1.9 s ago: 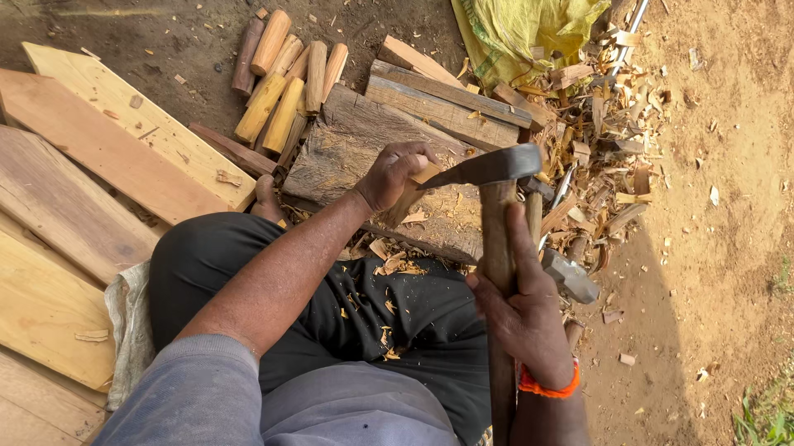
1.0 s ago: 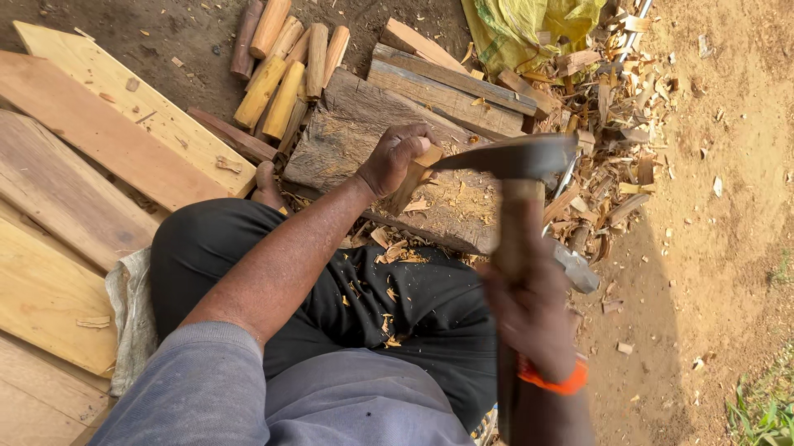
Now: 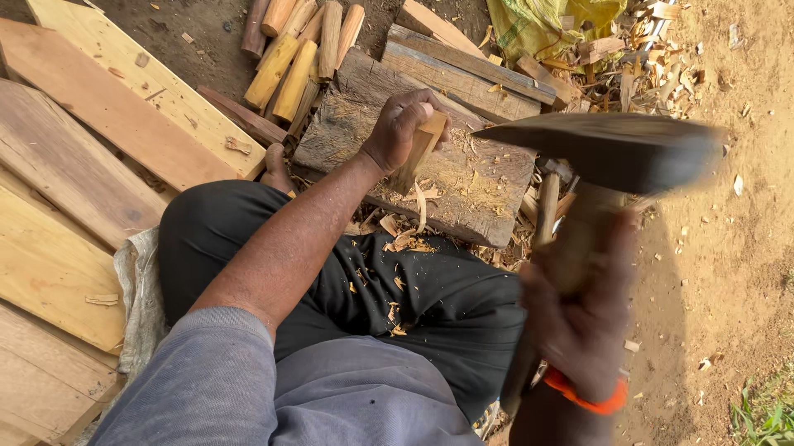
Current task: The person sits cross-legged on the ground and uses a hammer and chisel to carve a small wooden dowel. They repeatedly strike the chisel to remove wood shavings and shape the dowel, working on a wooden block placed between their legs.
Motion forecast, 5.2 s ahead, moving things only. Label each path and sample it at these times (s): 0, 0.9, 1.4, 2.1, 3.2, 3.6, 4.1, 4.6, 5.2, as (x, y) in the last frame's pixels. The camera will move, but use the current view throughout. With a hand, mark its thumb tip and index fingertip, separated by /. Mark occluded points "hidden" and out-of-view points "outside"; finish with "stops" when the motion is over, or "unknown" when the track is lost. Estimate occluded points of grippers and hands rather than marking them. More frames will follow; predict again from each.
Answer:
adze with steel head and wooden handle: (591, 217) (550, 211) (464, 212) (514, 195) (464, 196) (492, 185) (473, 183) (471, 189) (452, 207)
left hand: (426, 112)/(437, 123) (415, 95)/(430, 109) (429, 96)/(439, 99) (428, 114)/(444, 128) (429, 112)/(442, 124) (427, 106)/(438, 116) (423, 99)/(436, 109) (415, 87)/(427, 99) (428, 110)/(427, 106)
right hand: (518, 267)/(610, 199) (514, 275)/(583, 217) (453, 264)/(481, 206) (483, 257)/(538, 189) (454, 248)/(489, 179) (463, 243)/(504, 166) (457, 251)/(483, 182) (454, 247)/(485, 176) (441, 264)/(463, 203)

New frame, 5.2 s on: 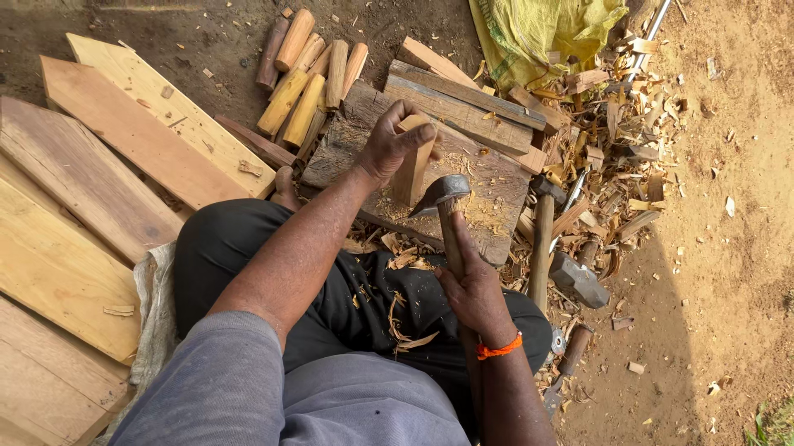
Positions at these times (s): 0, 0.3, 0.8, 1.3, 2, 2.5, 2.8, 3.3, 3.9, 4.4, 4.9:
adze with steel head and wooden handle: (448, 217) (550, 220) (607, 216) (612, 214) (509, 184) (483, 186) (630, 216) (569, 201) (593, 230) (514, 217) (463, 235)
short faceted wooden dowel: (413, 161) (414, 168) (414, 170) (415, 172) (415, 181) (413, 178) (414, 175) (416, 167) stops
left hand: (423, 125)/(422, 122) (425, 119)/(441, 138) (428, 132)/(442, 142) (429, 138)/(445, 148) (436, 144)/(448, 151) (430, 142)/(443, 150) (428, 138)/(442, 147) (427, 128)/(441, 135) (430, 127)/(443, 137) (423, 119)/(438, 128) (428, 120)/(442, 124)
right hand: (438, 272)/(458, 213) (504, 279)/(572, 213) (533, 279)/(637, 219) (534, 278)/(641, 216) (477, 254)/(521, 170) (464, 256)/(493, 178) (543, 278)/(649, 224) (521, 271)/(598, 211) (518, 277)/(612, 217) (477, 269)/(524, 208) (449, 285)/(476, 229)

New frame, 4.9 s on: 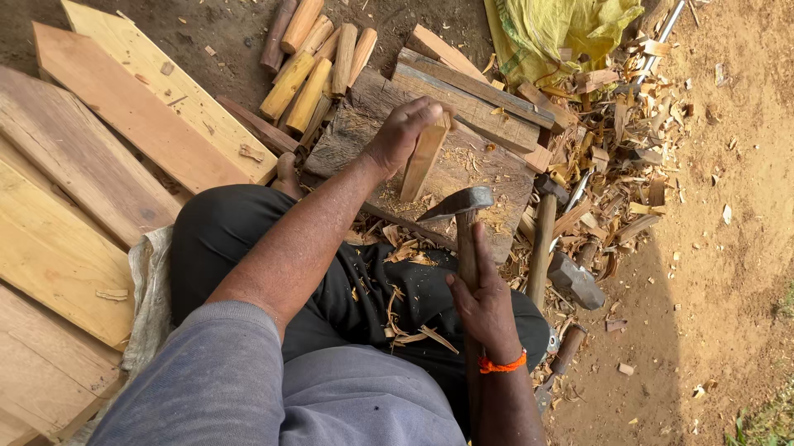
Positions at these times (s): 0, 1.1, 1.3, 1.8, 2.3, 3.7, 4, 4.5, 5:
adze with steel head and wooden handle: (466, 229) (514, 187) (539, 192) (557, 188) (512, 188) (444, 197) (534, 214) (454, 217) (456, 225)
short faceted wooden dowel: (424, 156) (416, 161) (419, 167) (421, 163) (418, 165) (416, 152) (414, 154) (418, 146) (459, 115)
left hand: (437, 111)/(449, 115) (426, 116)/(438, 130) (431, 123)/(443, 138) (428, 131)/(439, 143) (427, 123)/(435, 140) (425, 110)/(435, 123) (421, 104)/(431, 119) (437, 92)/(428, 112) (434, 84)/(421, 86)
right hand: (450, 279)/(479, 223) (484, 246)/(533, 180) (504, 266)/(563, 202) (511, 259)/(587, 189) (481, 256)/(532, 188) (443, 260)/(466, 196) (493, 273)/(558, 218) (442, 265)/(469, 209) (440, 280)/(468, 220)

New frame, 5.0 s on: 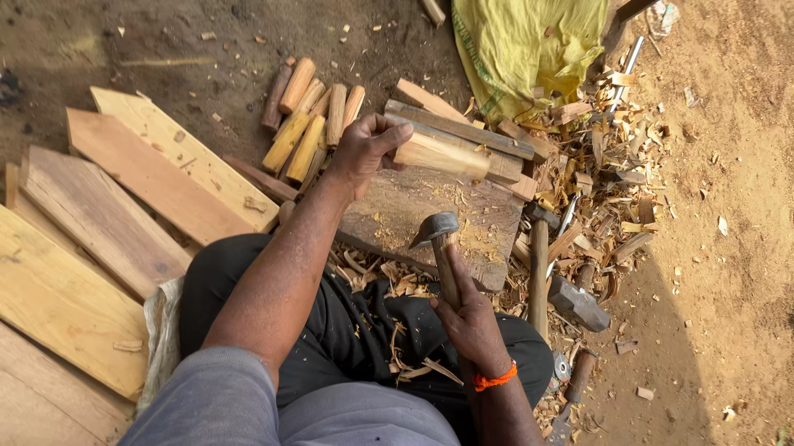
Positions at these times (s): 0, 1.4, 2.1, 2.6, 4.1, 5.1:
adze with steel head and wooden handle: (443, 251) (510, 225) (552, 235) (527, 228) (486, 214) (459, 225)
short faceted wooden dowel: (437, 152) (413, 199) (412, 206) (409, 204) (406, 203) (404, 197)
left hand: (411, 128)/(402, 131) (425, 164)/(429, 177) (430, 172)/(431, 187) (423, 170)/(425, 185) (420, 167)/(420, 182) (410, 154)/(416, 169)
right hand: (433, 305)/(453, 247) (483, 285)/(527, 219) (501, 281)/(569, 208) (488, 273)/(550, 199) (456, 269)/(490, 195) (442, 279)/(462, 205)

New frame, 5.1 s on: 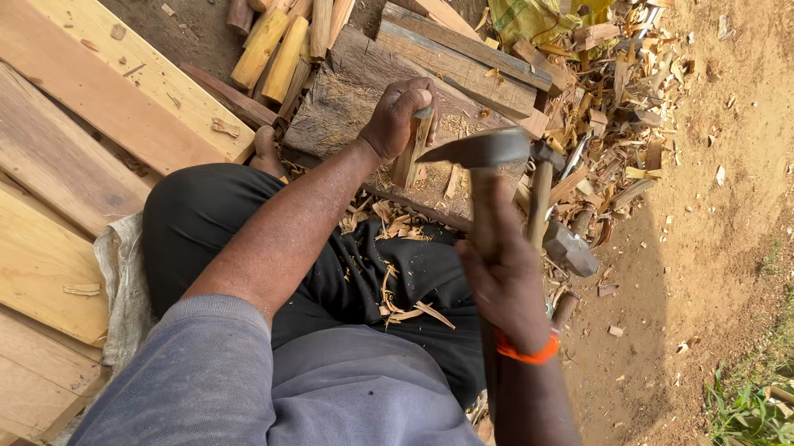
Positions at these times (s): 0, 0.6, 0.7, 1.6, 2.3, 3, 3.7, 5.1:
adze with steel head and wooden handle: (486, 190) (446, 203) (458, 199) (486, 187) (615, 205) (482, 169) (601, 192) (453, 202)
short faceted wooden dowel: (413, 146) (409, 145) (408, 134) (410, 152) (414, 150) (407, 153) (410, 148) (404, 129)
left hand: (424, 94)/(429, 113) (430, 80)/(429, 102) (416, 64)/(430, 104) (437, 108)/(433, 123) (435, 106)/(431, 117) (440, 106)/(430, 118) (434, 98)/(429, 113) (422, 75)/(418, 92)
right hand: (459, 248)/(495, 167) (435, 249)/(461, 187) (440, 249)/(472, 189) (471, 254)/(501, 184) (546, 257)/(664, 193) (462, 226)/(503, 149) (543, 261)/(647, 194) (440, 253)/(466, 195)

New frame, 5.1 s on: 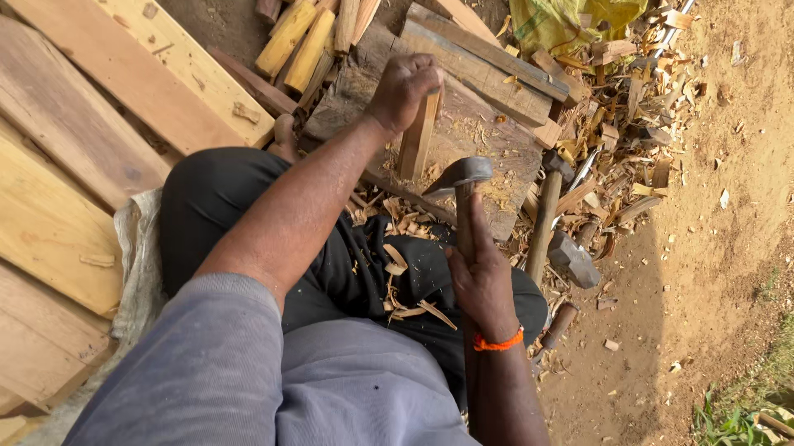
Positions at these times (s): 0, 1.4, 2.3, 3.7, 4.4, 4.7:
adze with steel head and wooden handle: (465, 204) (470, 172) (535, 198) (563, 187) (452, 207) (470, 207)
short faceted wooden dowel: (419, 130) (423, 149) (421, 142) (424, 148) (416, 144) (411, 130)
left hand: (440, 77)/(435, 94) (450, 109)/(447, 117) (440, 98)/(439, 113) (445, 102)/(442, 121) (433, 77)/(437, 104) (425, 46)/(438, 87)
right hand: (450, 254)/(479, 197) (459, 236)/(489, 156) (496, 248)/(563, 181) (517, 240)/(590, 163) (437, 249)/(465, 188) (450, 255)/(483, 197)

